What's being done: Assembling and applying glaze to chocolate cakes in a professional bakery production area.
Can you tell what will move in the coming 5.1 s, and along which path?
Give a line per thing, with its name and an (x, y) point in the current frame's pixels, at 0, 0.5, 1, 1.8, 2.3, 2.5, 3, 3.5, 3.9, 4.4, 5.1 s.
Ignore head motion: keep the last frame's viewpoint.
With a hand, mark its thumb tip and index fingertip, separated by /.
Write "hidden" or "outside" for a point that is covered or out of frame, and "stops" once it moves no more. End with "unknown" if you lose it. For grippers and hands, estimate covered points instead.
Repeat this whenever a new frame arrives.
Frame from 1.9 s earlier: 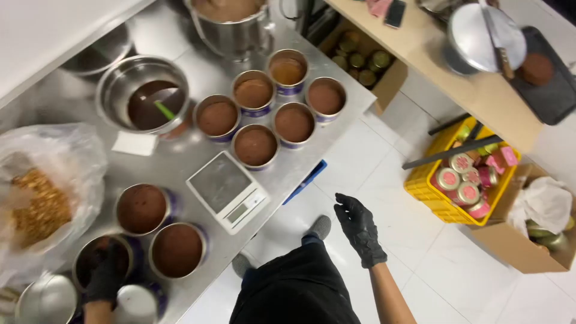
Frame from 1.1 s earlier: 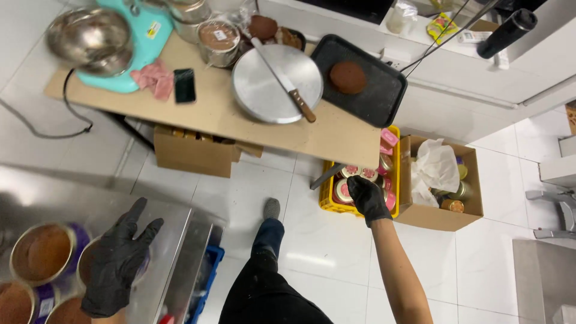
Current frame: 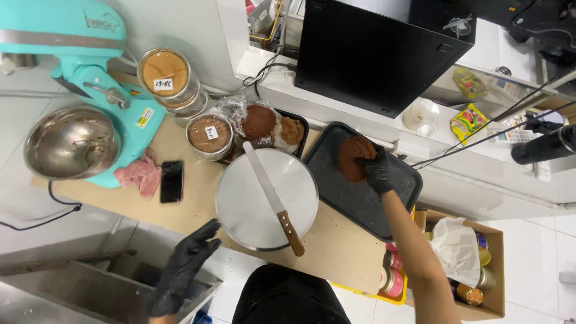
round chocolate cake layer: (356, 158) (276, 242) (225, 272) (240, 237) (257, 230) (260, 232) (264, 240) (258, 242) (261, 239) (259, 237) (271, 232)
round chocolate cake layer: hidden hidden hidden hidden (217, 208) (186, 215) (146, 252) (147, 252) (149, 253) (149, 258) (144, 257)
left hand: (216, 241)/(215, 221) (267, 201)/(302, 202) (236, 230)/(266, 222) (233, 210)/(259, 202) (184, 216)/(208, 198) (151, 231)/(175, 207) (108, 282)/(132, 242) (108, 284)/(134, 243) (112, 283)/(137, 243) (109, 288)/(137, 246) (102, 288)/(131, 244)
right hand: (355, 158)/(368, 145) (309, 231)/(304, 195) (262, 244)/(264, 212) (271, 214)/(263, 207) (285, 217)/(281, 200) (283, 216)/(280, 203) (281, 222)/(277, 206) (280, 227)/(273, 208) (276, 231)/(266, 214) (272, 241)/(264, 216) (277, 225)/(269, 215)

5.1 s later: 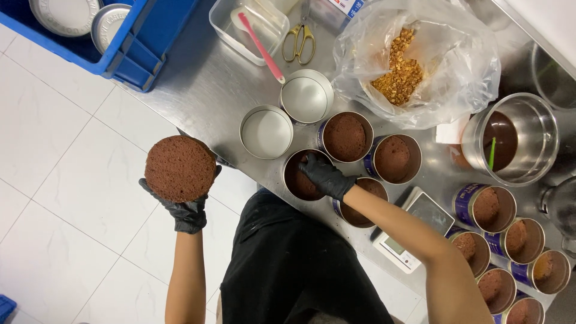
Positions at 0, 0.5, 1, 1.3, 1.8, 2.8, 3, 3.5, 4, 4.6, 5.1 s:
round chocolate cake layer: (180, 168) (182, 175) (194, 170) (236, 156) (246, 128) (251, 123) (246, 124) (251, 132) (255, 132) (273, 129) (273, 129)
round chocolate cake layer: hidden hidden hidden hidden (208, 126) (203, 137) (205, 138) (205, 133) (206, 133) (252, 107) (319, 84)
left hand: (139, 188)/(166, 153) (143, 194)/(167, 163) (154, 188)/(178, 163) (196, 162)/(228, 146) (185, 131)/(218, 116) (169, 150)/(197, 135) (172, 150)/(197, 135) (170, 143)/(195, 130) (167, 142)/(192, 132) (209, 98)/(239, 95) (302, 82)/(304, 61)
right hand: (306, 173)/(299, 162) (312, 187)/(304, 178) (305, 192)/(302, 169) (271, 152)/(268, 133) (269, 128)/(267, 111) (267, 129)/(268, 112) (268, 131)/(262, 111) (269, 150)/(259, 123) (263, 147)/(258, 130) (270, 128)/(270, 113) (326, 100)/(331, 104)

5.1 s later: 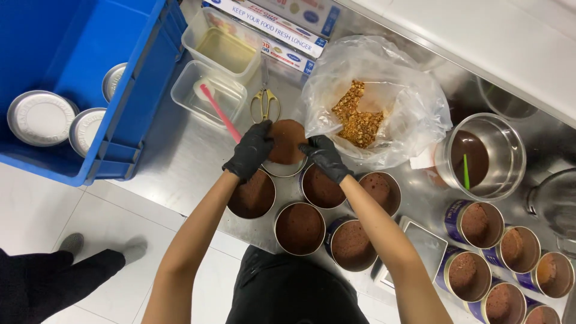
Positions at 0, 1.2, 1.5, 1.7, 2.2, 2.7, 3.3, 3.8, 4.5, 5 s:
round chocolate cake layer: (285, 141) (289, 140) (291, 138) (288, 129) outside stops
steel bowl of dark chocolate glaze: (483, 157) (483, 157) (483, 157) (483, 157) (483, 157) (483, 157) (483, 157) (483, 157) (462, 154) (559, 273)
green silicone pastry brush: (466, 171) (466, 171) (466, 171) (466, 171) (466, 171) (466, 171) (466, 171) (466, 171) (449, 171) (568, 291)
left hand: (273, 139)/(270, 120) (287, 161)/(289, 134) (283, 154)/(294, 135) (283, 150)/(298, 134) (298, 158)/(304, 151) (317, 174)/(320, 166) (312, 202)/(307, 196) (414, 245)/(406, 232) (421, 173)/(423, 174) (482, 277)/(477, 265)
right hand: (301, 146)/(307, 148) (279, 159)/(283, 140) (301, 198)/(300, 185) (332, 224)/(334, 208) (346, 239)/(354, 221) (332, 237)/(339, 217) (399, 251)/(403, 236) (567, 214)/(565, 209) outside (535, 290)/(525, 279)

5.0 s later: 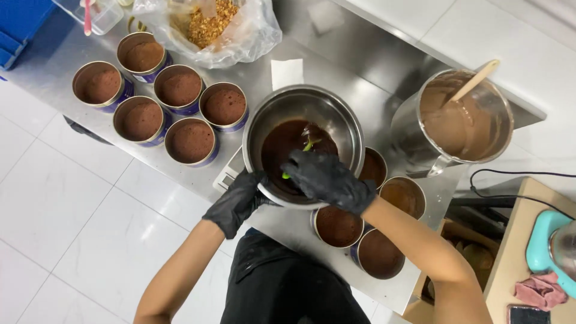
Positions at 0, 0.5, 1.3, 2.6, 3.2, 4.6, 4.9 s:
steel bowl of dark chocolate glaze: (303, 147) (273, 206) (267, 201) (242, 189) (213, 186) (235, 182) (222, 180)
green silicone pastry brush: (299, 157) (303, 208) (312, 199) (310, 192) (327, 206) (349, 206) (316, 199)
left hand: (266, 174)/(270, 166) (243, 244)/(243, 224) (244, 245)/(245, 235) (225, 237)/(223, 222) (202, 240)/(199, 233) (223, 230)/(218, 217) (211, 230)/(207, 223)
right hand: (297, 175)/(291, 166) (319, 217)/(316, 205) (319, 212)/(317, 195) (338, 198)/(334, 191) (346, 215)/(344, 209) (382, 213)/(376, 212) (338, 206)/(334, 203)

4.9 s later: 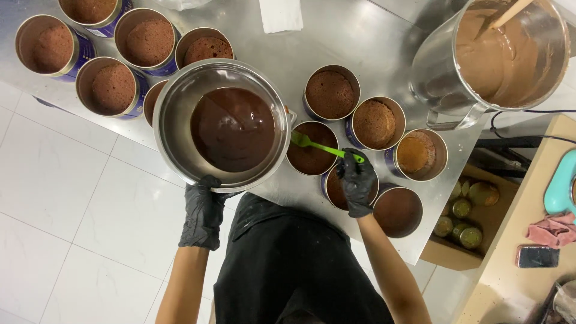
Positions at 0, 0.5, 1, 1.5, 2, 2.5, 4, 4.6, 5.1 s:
steel bowl of dark chocolate glaze: (221, 125) (220, 134) (238, 132) (232, 132) (213, 134) (218, 135) (217, 134) (226, 136) (243, 136)
green silicone pastry brush: (328, 149) (344, 156) (314, 152) (359, 161) (326, 168) (333, 161) (334, 157) (349, 152) (316, 143)
left hand: (213, 180)/(208, 172) (212, 189)/(207, 181) (225, 186)/(218, 172) (221, 184)/(213, 169) (207, 188)/(201, 181) (209, 190)/(202, 179) (209, 189)/(202, 178) (216, 189)/(208, 176) (227, 187)/(217, 169)
right hand: (351, 158)/(347, 154) (357, 163)/(359, 156) (342, 158)/(338, 153) (395, 169)/(386, 165) (346, 170)/(345, 164) (355, 165)/(354, 160) (350, 159)/(350, 153) (368, 156)/(367, 151) (340, 146)/(335, 141)

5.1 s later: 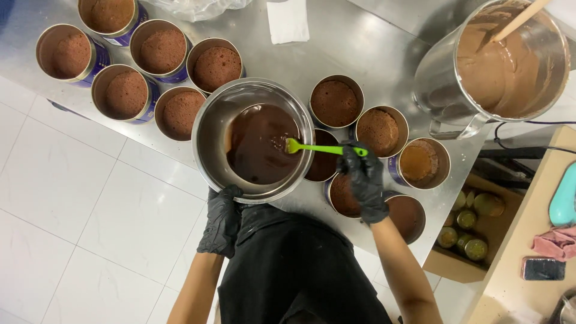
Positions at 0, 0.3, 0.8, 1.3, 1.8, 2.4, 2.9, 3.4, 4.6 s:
steel bowl of dark chocolate glaze: (253, 140) (244, 139) (235, 136) (238, 136) (246, 136) (236, 134) (226, 136) stops
green silicone pastry brush: (326, 148) (370, 158) (347, 154) (341, 168) (322, 149) (348, 162) (348, 156) (340, 150) (330, 157)
left hand: (236, 190)/(227, 173) (231, 190)/(221, 173) (224, 188)/(218, 173) (227, 187)/(221, 174) (232, 187)/(223, 170) (226, 184)/(217, 169) (218, 188)/(210, 174) (221, 189)/(212, 172) (220, 186)/(213, 170)
right hand: (349, 151)/(344, 147) (399, 154)/(393, 155) (350, 153)/(352, 151) (344, 170)/(347, 162) (349, 159)/(347, 149) (378, 162)/(372, 160) (363, 167)/(365, 157) (358, 163)/(359, 153) (356, 165)/(353, 159)

